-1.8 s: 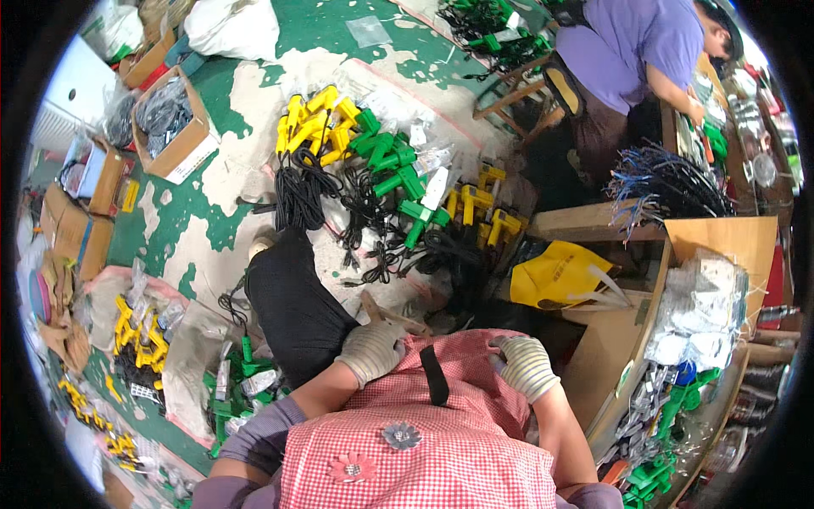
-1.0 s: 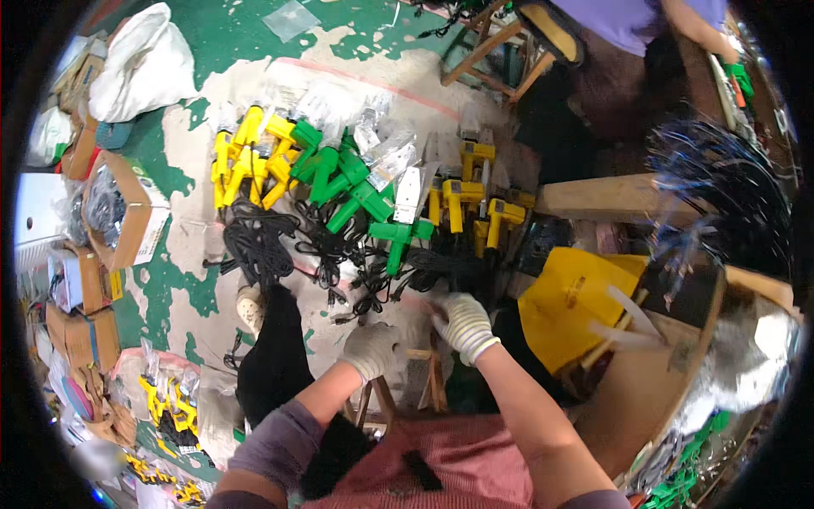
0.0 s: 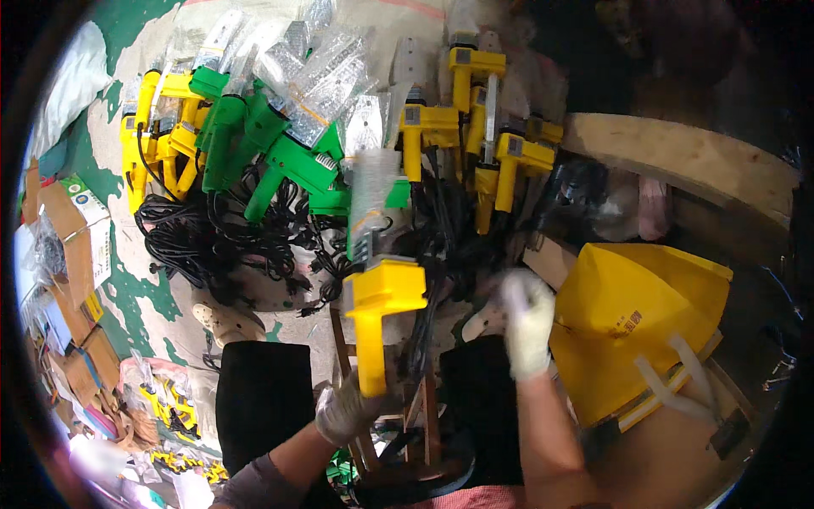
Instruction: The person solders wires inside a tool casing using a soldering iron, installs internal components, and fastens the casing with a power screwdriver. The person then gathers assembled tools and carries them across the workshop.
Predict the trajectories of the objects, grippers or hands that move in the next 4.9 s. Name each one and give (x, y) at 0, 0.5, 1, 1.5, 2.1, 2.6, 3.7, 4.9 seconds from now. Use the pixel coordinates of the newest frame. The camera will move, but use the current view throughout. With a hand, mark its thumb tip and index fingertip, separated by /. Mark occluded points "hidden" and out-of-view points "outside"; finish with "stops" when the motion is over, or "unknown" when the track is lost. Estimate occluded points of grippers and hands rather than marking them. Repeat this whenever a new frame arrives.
yellow corded tool with wrapped blade: (379, 293) (360, 338) (324, 320) (311, 320) (317, 327) (323, 323) (299, 351) (323, 345)
yellow corded tool with wrapped blade: (521, 157) (538, 153) (373, 321) (340, 283) (340, 277) (320, 284) hidden hidden
yellow corded tool with wrapped blade: (426, 127) (426, 127) (426, 127) (461, 126) (349, 309) (353, 303) (301, 337) (327, 304)
pair of yellow corded tools: (478, 108) (478, 108) (478, 108) (478, 108) (478, 108) (494, 121) (335, 340) (359, 286)
left hand: (406, 391)/(405, 363) (404, 429)/(402, 406) (397, 407)/(410, 396) (372, 388)/(378, 398) (399, 398)/(423, 377) (394, 395)/(396, 395) (410, 441)/(440, 429) (390, 437)/(411, 421)
right hand: (497, 291)/(496, 283) (524, 208)/(528, 217) (413, 425)/(423, 387) (429, 206)/(441, 200) (409, 425)/(416, 404) (472, 189)/(492, 181) (441, 476)/(446, 445) (396, 442)/(386, 413)

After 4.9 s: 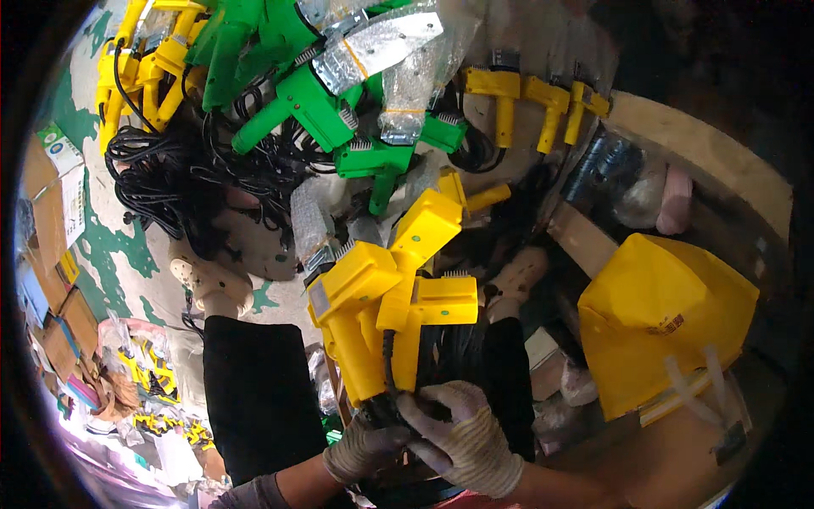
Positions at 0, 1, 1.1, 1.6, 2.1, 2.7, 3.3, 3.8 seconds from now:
yellow corded tool with wrapped blade: (333, 337) (324, 339) (332, 340) (337, 347) (319, 354) (327, 364) (339, 323) (356, 295)
yellow corded tool with wrapped blade: (352, 288) (301, 316) (312, 316) (326, 308) (331, 289) (337, 279) (275, 325) hidden
pair of yellow corded tools: (422, 267) (347, 315) (361, 314) (357, 256) (362, 232) (361, 229) (284, 279) hidden
yellow corded tool with wrapped blade: (463, 193) (553, 314) (552, 295) (409, 336) (373, 324) (370, 330) (368, 313) hidden
bunch of three yellow corded tools: (542, 99) (542, 99) (542, 99) (542, 99) (542, 99) (536, 97) (565, 34) hidden
left hand: (406, 433)/(424, 410) (417, 419)/(424, 404) (423, 422)/(431, 407) (438, 446)/(441, 405) (407, 426)/(406, 409) (400, 433)/(399, 415) (412, 405)/(407, 383) (418, 358)/(418, 338)
right hand: (416, 440)/(403, 408) (520, 393)/(546, 346) (509, 418)/(548, 362) (422, 485)/(422, 456) (505, 155)/(512, 145) (514, 144)/(536, 144) (633, 93)/(638, 93) unknown

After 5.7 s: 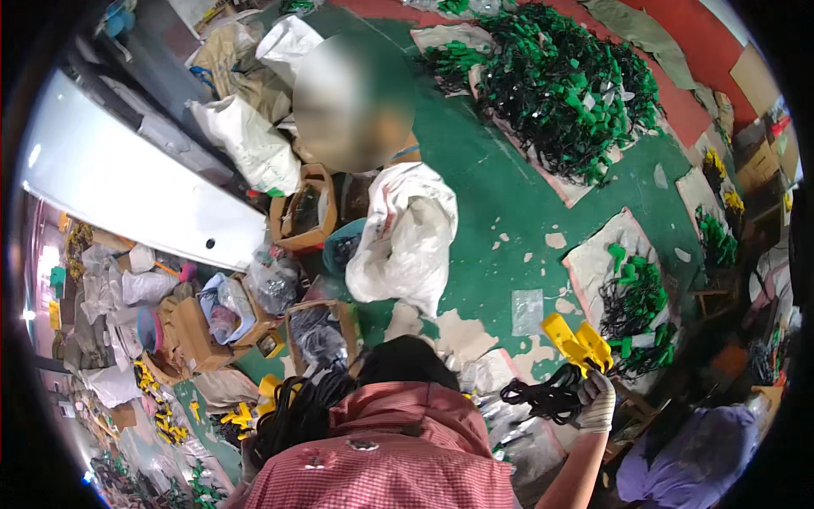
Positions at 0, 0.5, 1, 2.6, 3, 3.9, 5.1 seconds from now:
yellow corded tool with wrapped blade: (282, 405) (469, 173) (505, 181) (367, 192) (396, 223) (457, 297) (474, 472)
bunch of three yellow corded tools: (575, 349) (613, 347) (628, 320) (504, 111) (529, 140) hidden (378, 296)
left hand: (313, 341)/(319, 343) (504, 148)/(505, 156) (486, 187)/(492, 196) (363, 102)/(381, 98) (393, 197)/(406, 194) (476, 306)/(479, 303) (500, 471)/(506, 466)
right hand: (594, 370)/(589, 375) (622, 370)/(622, 370) (656, 288)/(653, 288) (531, 86)/(530, 89) (535, 126)/(533, 133) (473, 145)/(477, 150) (386, 310)/(389, 299)

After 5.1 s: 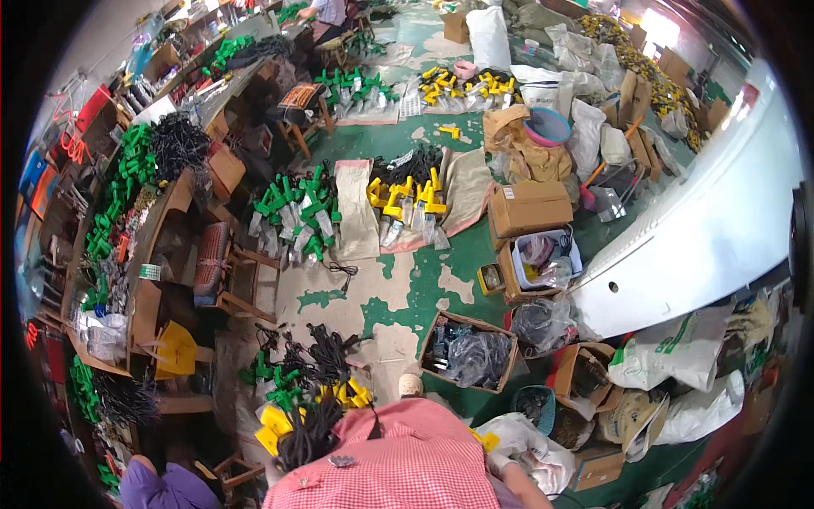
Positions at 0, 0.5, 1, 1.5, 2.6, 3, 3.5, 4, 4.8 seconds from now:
yellow corded tool with wrapped blade: (286, 430) (311, 315) (334, 188) (363, 151) (412, 155) (412, 124) (429, 83) (431, 69) (436, 54)
bunch of three yellow corded tools: (485, 440) (482, 385) (504, 325) (510, 152) (514, 155) (515, 146) (522, 98) (517, 68) (513, 61)
left hand: (278, 454)/(278, 455) (283, 336)/(295, 337) (317, 201)/(321, 204) (347, 155)/(359, 157) (407, 146)/(418, 146) (409, 116)/(417, 128) (418, 80)/(428, 86) (423, 68)/(432, 73) (433, 51)/(437, 55)
right hand: (470, 455)/(477, 454) (473, 415)/(484, 422) (519, 342)/(521, 355) (527, 154)/(537, 166) (536, 151)/(541, 156) (536, 146)/(542, 151) (538, 99)/(539, 104) (529, 66)/(529, 71) (525, 61)/(525, 63)

